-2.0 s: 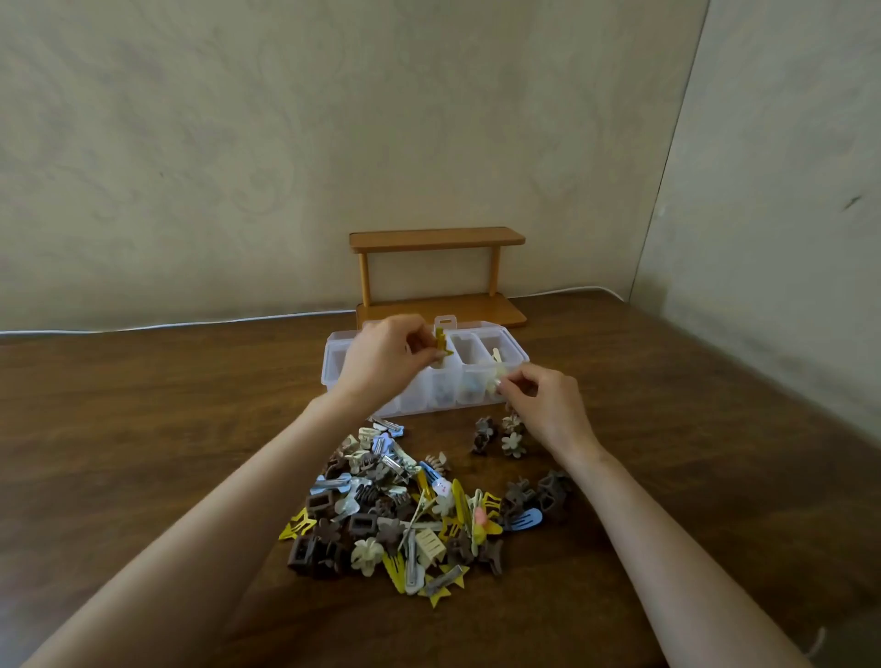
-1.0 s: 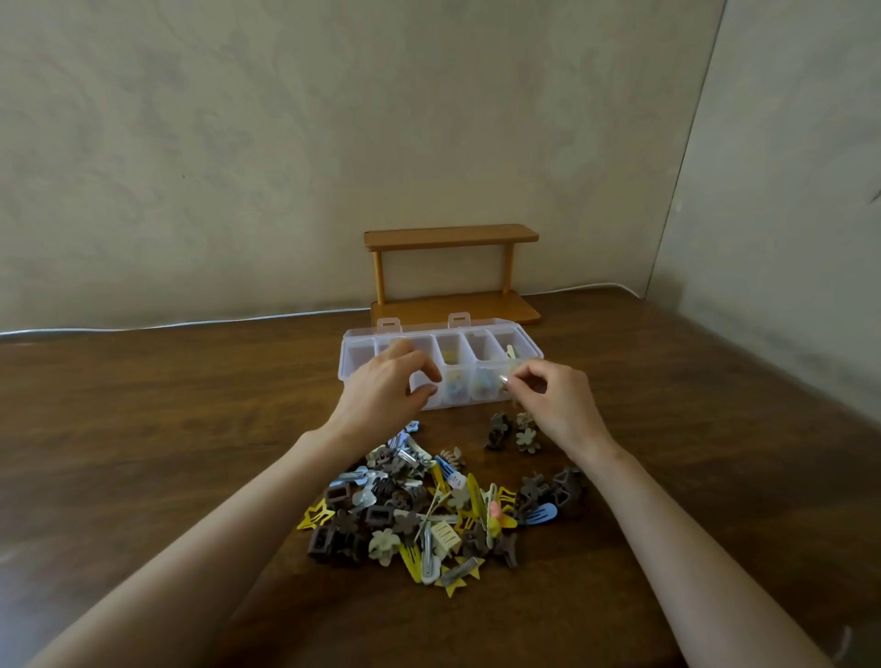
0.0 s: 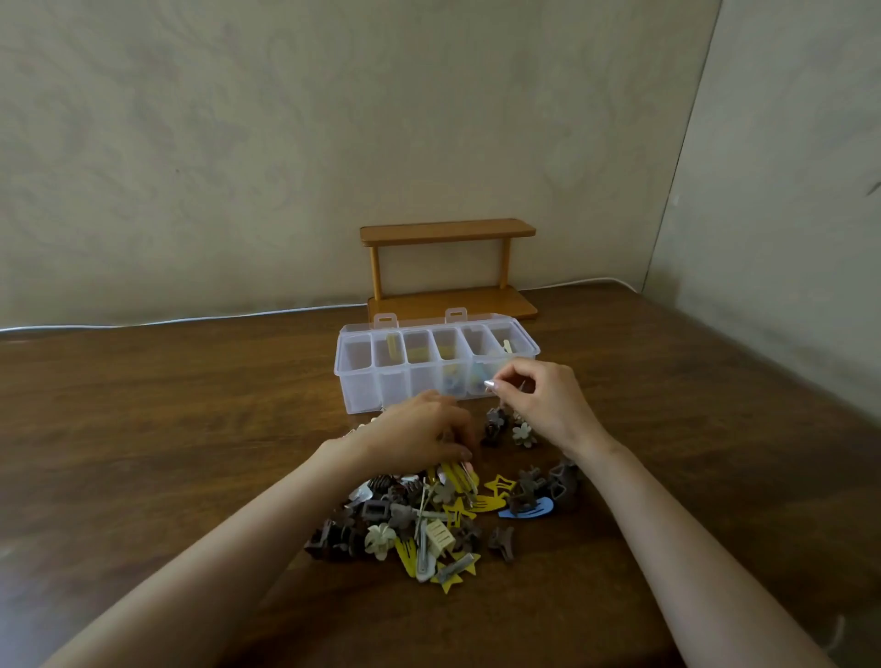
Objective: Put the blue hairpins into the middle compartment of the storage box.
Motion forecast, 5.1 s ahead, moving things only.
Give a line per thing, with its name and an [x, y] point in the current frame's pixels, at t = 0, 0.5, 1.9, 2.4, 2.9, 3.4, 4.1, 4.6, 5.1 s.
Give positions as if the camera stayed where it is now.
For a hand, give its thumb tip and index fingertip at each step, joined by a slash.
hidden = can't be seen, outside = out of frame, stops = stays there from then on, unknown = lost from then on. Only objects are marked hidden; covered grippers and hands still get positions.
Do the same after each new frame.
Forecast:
pale green hair clip with pink ornament: [465, 475] [471, 462] [512, 354] stops
yellow snap hair clip: [453, 478] [453, 478] [453, 478] [448, 446] [472, 313] hidden hidden hidden hidden
yellow star hair clip: [500, 485] [500, 485] [500, 485] [500, 485] [500, 485] [500, 485] [500, 485] [495, 428] [473, 373]
left hand: [473, 452]/[477, 446] [456, 454]/[455, 447] [457, 449]/[463, 437] [456, 438]/[454, 431] [465, 299]/[465, 294] [467, 306]/[466, 303] [502, 503]/[517, 464] [496, 439]/[486, 422] [461, 369]/[471, 374]
right hand: [490, 383]/[491, 392] [478, 399]/[478, 401] [511, 328]/[525, 341] [527, 359]/[530, 374] [530, 358]/[531, 371] [528, 357]/[530, 373] [525, 362]/[526, 380] [517, 364]/[519, 385] [511, 370]/[510, 383]

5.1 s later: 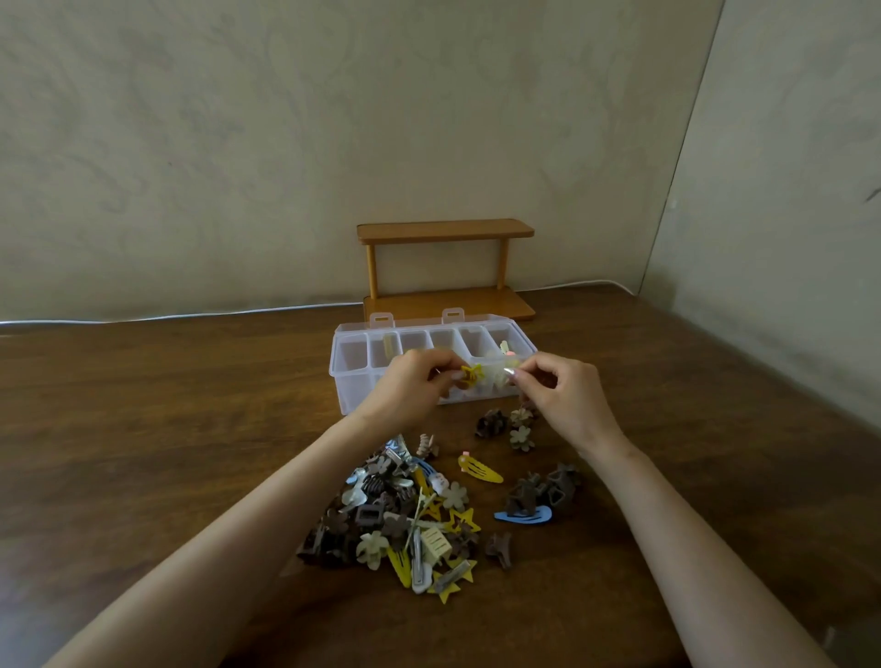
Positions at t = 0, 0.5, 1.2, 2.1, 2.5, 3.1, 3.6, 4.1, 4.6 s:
yellow snap hair clip: [482, 470] [482, 470] [480, 469] [475, 331] [473, 378] stops
blue snap hair clip: [526, 515] [526, 515] [526, 515] [526, 515] [526, 515] [526, 515] [535, 513] [526, 498] [524, 494]
left hand: [459, 371]/[469, 376] [474, 331]/[467, 328] [475, 467]/[471, 437] [475, 316]/[475, 314] [479, 329]/[480, 326] [452, 388]/[452, 385] [522, 511]/[538, 499] [521, 497]/[513, 480] [513, 489]/[501, 468]
right hand: [510, 373]/[508, 385] [516, 367]/[516, 384] [508, 375]/[508, 388] [511, 374]/[507, 380] [510, 374]/[506, 379] [498, 383]/[497, 393] [496, 387]/[499, 402] [499, 383]/[500, 398] [499, 382]/[500, 395]

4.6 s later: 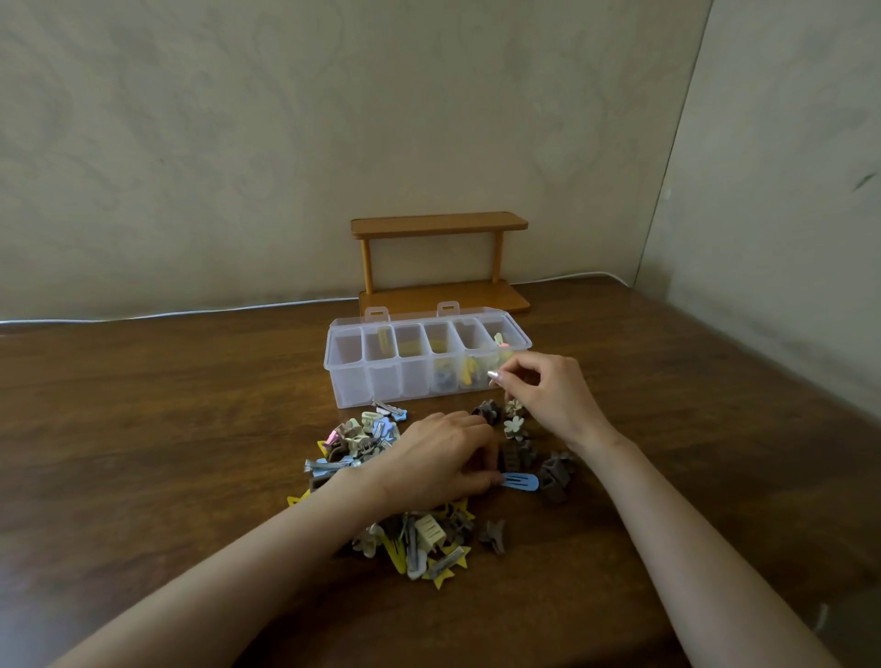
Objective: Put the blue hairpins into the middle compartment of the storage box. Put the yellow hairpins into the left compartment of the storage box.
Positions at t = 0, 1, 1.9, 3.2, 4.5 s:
blue snap hair clip: [518, 482] [475, 380] [479, 343] hidden [475, 372]
blue hair clip with white ornament: [429, 468] [429, 468] [428, 469] [434, 406] hidden
left hand: [506, 478]/[495, 457] [454, 396]/[446, 390] [426, 459]/[412, 447] [429, 415]/[419, 412] [411, 461]/[403, 456]
right hand: [493, 373]/[494, 386] [485, 372]/[482, 390] [485, 328]/[489, 333] [435, 393]/[436, 399] [505, 344]/[491, 336]

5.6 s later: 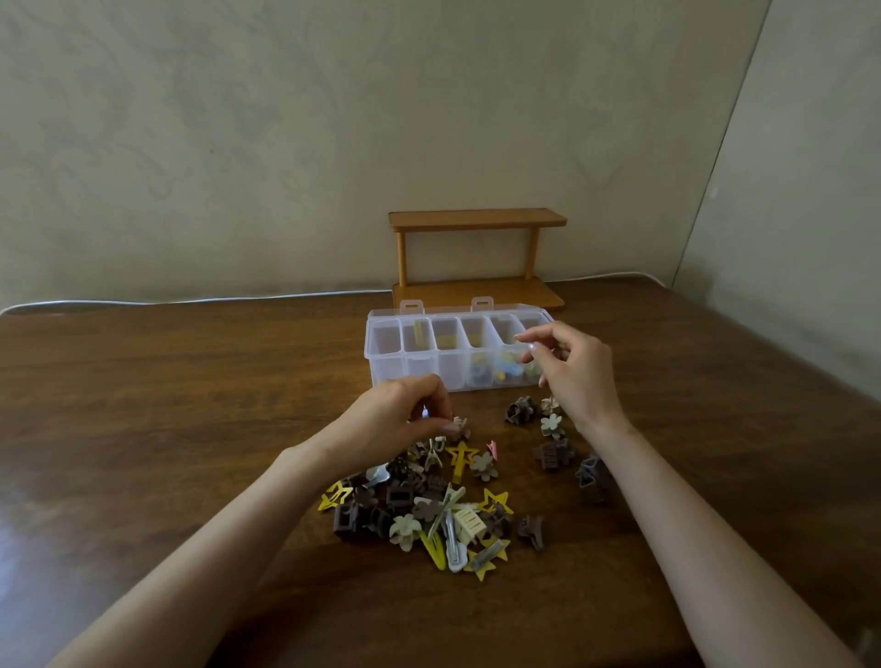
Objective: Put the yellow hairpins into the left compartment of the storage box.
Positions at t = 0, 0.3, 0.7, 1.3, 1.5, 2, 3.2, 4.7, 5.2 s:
yellow star hair clip: [461, 457] [461, 457] [468, 438] [458, 369] [456, 365] [478, 322] [476, 361] stops
left hand: [458, 426]/[451, 416] [461, 486]/[475, 447] [464, 436]/[463, 431] [430, 375]/[447, 367] [434, 353]/[437, 350] [473, 297]/[467, 294] [414, 376]/[412, 369] [422, 400]/[432, 393] [397, 435]/[410, 413]
right hand: [535, 346]/[518, 339] [533, 347]/[517, 340] [533, 346]/[517, 339] [534, 345]/[517, 339] [533, 346]/[517, 340] [536, 345]/[521, 338] [436, 433]/[424, 418] [567, 324]/[563, 306] [547, 332]/[535, 323]

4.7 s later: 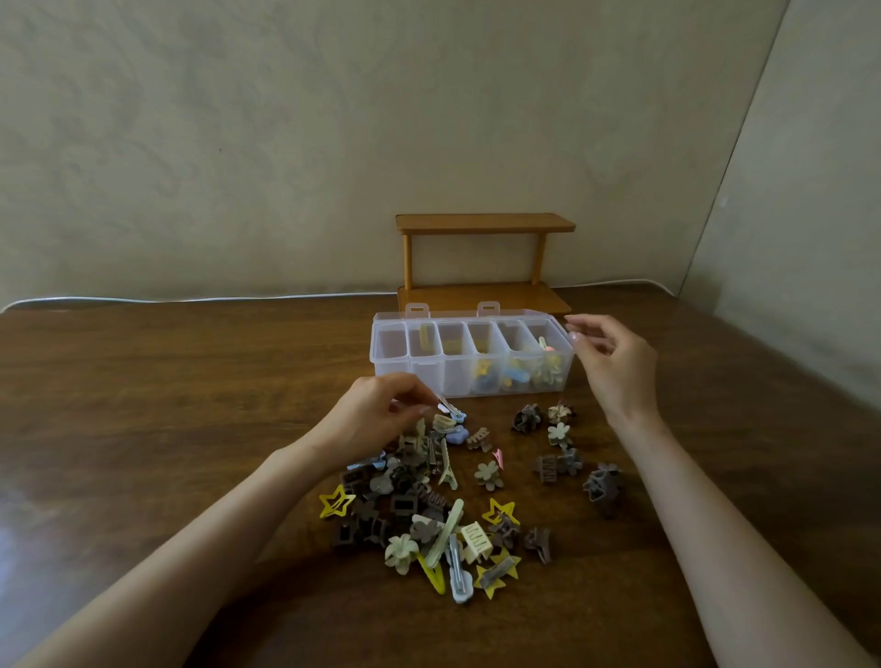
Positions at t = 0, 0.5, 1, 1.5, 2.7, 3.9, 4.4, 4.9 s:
pale green alligator hair clip: [446, 467] [446, 467] [448, 472] [453, 466] [542, 335] hidden hidden hidden
pale green alligator hair clip: [420, 434] [420, 434] [420, 434] [420, 443] [436, 442] [448, 408] [459, 388] [552, 319]
left hand: [428, 405]/[438, 399] [402, 440]/[415, 419] [425, 419]/[435, 402] [418, 426]/[417, 417] [426, 413]/[422, 409] [427, 387]/[426, 390] [433, 394]/[430, 396] [431, 393]/[428, 397]
right hand: [576, 332]/[572, 313] [556, 339]/[544, 330] [453, 474]/[432, 466] [446, 477]/[439, 465] [576, 331]/[564, 315] [457, 431]/[468, 422] [484, 389]/[490, 393] [579, 328]/[577, 332]

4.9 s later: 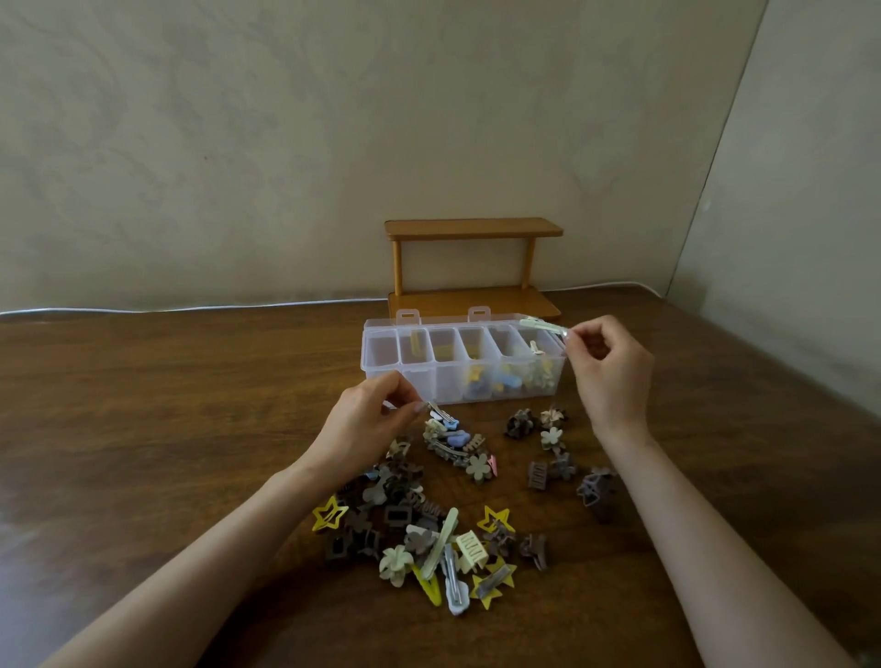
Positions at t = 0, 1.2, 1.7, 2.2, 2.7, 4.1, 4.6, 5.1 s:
pale green alligator hair clip: [542, 326] [478, 365] [478, 365] [478, 365] [478, 365] [478, 365] [478, 365] hidden
pale green alligator hair clip: [439, 543] [439, 543] [439, 543] [439, 543] [439, 543] [449, 444] [510, 342] [489, 354]
left hand: [424, 401]/[420, 405] [389, 367]/[391, 369] [371, 409]/[373, 407] [365, 419]/[369, 417] [414, 480]/[409, 459] [430, 507]/[428, 475] [420, 542]/[441, 497] [412, 522]/[451, 493]
right hand: [569, 333]/[567, 337] [543, 361]/[530, 353] [504, 372]/[502, 340] [440, 448]/[452, 435] [439, 476]/[443, 461] [464, 443]/[470, 434] [529, 353]/[532, 355] [504, 344]/[501, 350]

